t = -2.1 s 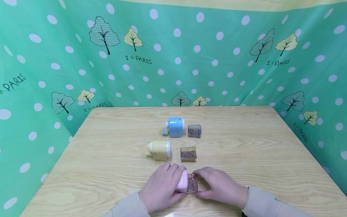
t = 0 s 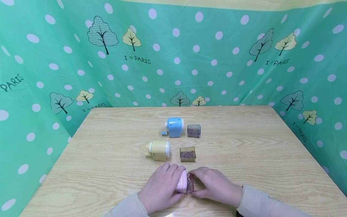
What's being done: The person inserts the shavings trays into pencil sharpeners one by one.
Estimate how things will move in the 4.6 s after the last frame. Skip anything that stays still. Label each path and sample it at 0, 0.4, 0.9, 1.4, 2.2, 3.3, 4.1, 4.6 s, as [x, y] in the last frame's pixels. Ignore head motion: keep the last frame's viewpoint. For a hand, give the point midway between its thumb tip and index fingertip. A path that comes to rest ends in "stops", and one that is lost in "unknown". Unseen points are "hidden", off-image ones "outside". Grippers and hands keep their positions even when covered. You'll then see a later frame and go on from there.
right hand: [189, 185] [188, 185] [186, 185] [185, 185] [183, 185] stops

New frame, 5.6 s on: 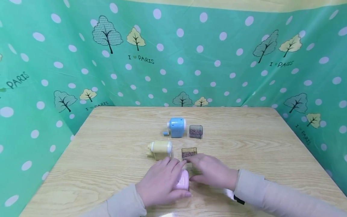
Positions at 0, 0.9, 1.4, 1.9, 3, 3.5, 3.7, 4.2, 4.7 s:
translucent yellow-brown shavings tray: [189, 153] [189, 153] [189, 153] [190, 155] hidden [186, 155] [185, 155] [183, 155] [181, 154]
left hand: [186, 178] [178, 155] [171, 149] [171, 149] [167, 153] stops
right hand: [186, 170] [191, 156] stops

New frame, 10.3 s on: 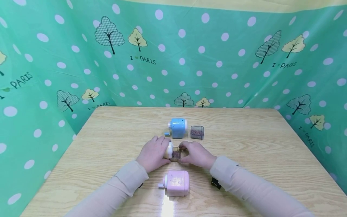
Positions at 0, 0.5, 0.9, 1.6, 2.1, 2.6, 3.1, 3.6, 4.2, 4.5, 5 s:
right hand: [177, 155] [175, 155] [174, 155] [173, 155] [172, 155] stops

